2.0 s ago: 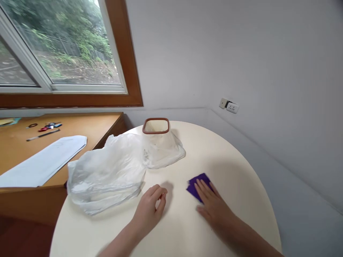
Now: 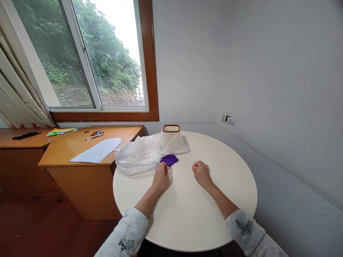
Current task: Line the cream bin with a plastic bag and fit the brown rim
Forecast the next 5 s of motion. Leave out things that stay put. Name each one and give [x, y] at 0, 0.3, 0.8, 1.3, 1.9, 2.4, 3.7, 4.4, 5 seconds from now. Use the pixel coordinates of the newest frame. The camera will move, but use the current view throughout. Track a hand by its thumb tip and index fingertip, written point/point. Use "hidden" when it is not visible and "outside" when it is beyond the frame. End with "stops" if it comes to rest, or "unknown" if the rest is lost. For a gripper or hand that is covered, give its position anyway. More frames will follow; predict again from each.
left hand: [166, 169]/[169, 170] [169, 172]/[172, 171] [175, 181]/[172, 169] [176, 181]/[172, 171] [175, 181]/[172, 172] [167, 151]/[167, 149] [166, 152]/[167, 149] [167, 153]/[166, 152] [169, 152]/[170, 153]
right hand: [194, 166]/[194, 169] [193, 167]/[193, 170] [184, 177]/[183, 167] [183, 183]/[182, 171] [183, 181]/[181, 172] [173, 151]/[173, 146] [173, 153]/[170, 147] [176, 129]/[174, 130] [177, 133]/[179, 134]

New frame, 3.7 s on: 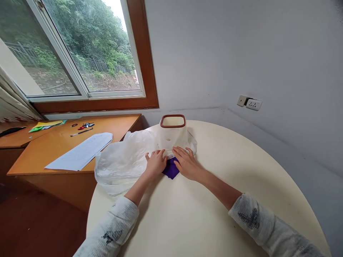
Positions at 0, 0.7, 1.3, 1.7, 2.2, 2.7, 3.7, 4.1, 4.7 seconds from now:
brown rectangular rim: [173, 121] [171, 121] [175, 122] [176, 121] [177, 118] [178, 107] [242, 153] [243, 155] [241, 147]
left hand: [166, 156]/[167, 151] [167, 157]/[166, 155] [170, 157]/[172, 157] [166, 154]/[166, 146] [168, 157]/[167, 147] [168, 157]/[168, 147] [169, 154]/[167, 148] [165, 150]/[166, 151] [164, 132]/[163, 131]
right hand: [177, 161]/[171, 151] [180, 123]/[177, 124] [182, 130]/[184, 131] [183, 131]/[184, 125] [183, 118]/[184, 120] [187, 118]/[186, 118] [246, 166]/[245, 168] [246, 161]/[244, 160] [195, 135]/[196, 136]

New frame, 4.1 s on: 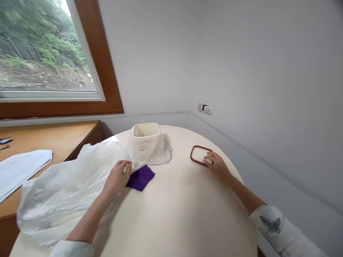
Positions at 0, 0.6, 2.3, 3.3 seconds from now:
white plastic bin liner: [150, 151] [149, 152] [143, 119] [141, 106]
left hand: [131, 164]/[132, 164] [129, 143]/[128, 142] [126, 116]/[119, 117] [88, 86]/[84, 87]
right hand: [205, 160]/[204, 159] [163, 142]/[165, 143] [163, 85]/[159, 84] [181, 87]/[179, 86]

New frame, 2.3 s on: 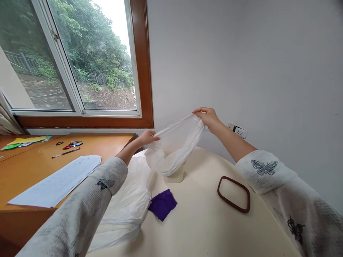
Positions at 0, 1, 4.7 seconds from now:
cream plastic bin: [174, 170] [174, 170] [219, 162]
white plastic bin liner: [175, 145] [174, 134] hidden
left hand: [160, 140]/[155, 140] [138, 117]/[136, 118] unknown
right hand: [197, 115]/[193, 114] [215, 116]/[213, 114] [226, 167]/[230, 168]

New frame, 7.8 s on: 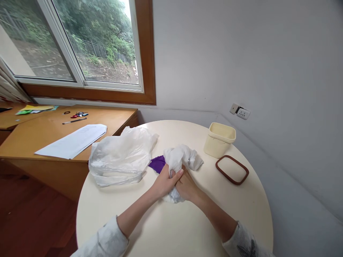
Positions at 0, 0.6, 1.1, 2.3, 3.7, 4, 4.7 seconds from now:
white plastic bin liner: [179, 167] [179, 160] [177, 161] [175, 181] [155, 184] stops
left hand: [182, 170]/[179, 159] [179, 160]/[180, 160] [176, 161]/[174, 163] [182, 177]/[184, 180] [169, 171]/[166, 188] [170, 167]/[165, 193] [166, 156]/[177, 157]

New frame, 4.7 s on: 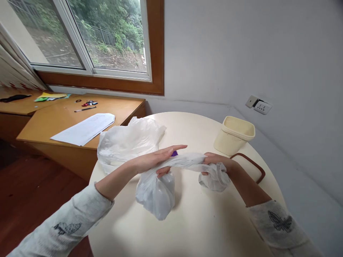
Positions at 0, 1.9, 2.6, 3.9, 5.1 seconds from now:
white plastic bin liner: [163, 180] [178, 183] [179, 161] [186, 165] [174, 158]
left hand: [175, 151]/[187, 153] [182, 155]/[187, 141] [179, 155]/[177, 149] [185, 159]/[183, 161] [173, 141]/[173, 148]
right hand: [203, 165]/[204, 164] [178, 157]/[175, 156] [192, 145]/[190, 144] [191, 155]/[186, 159] [180, 164]/[177, 143]

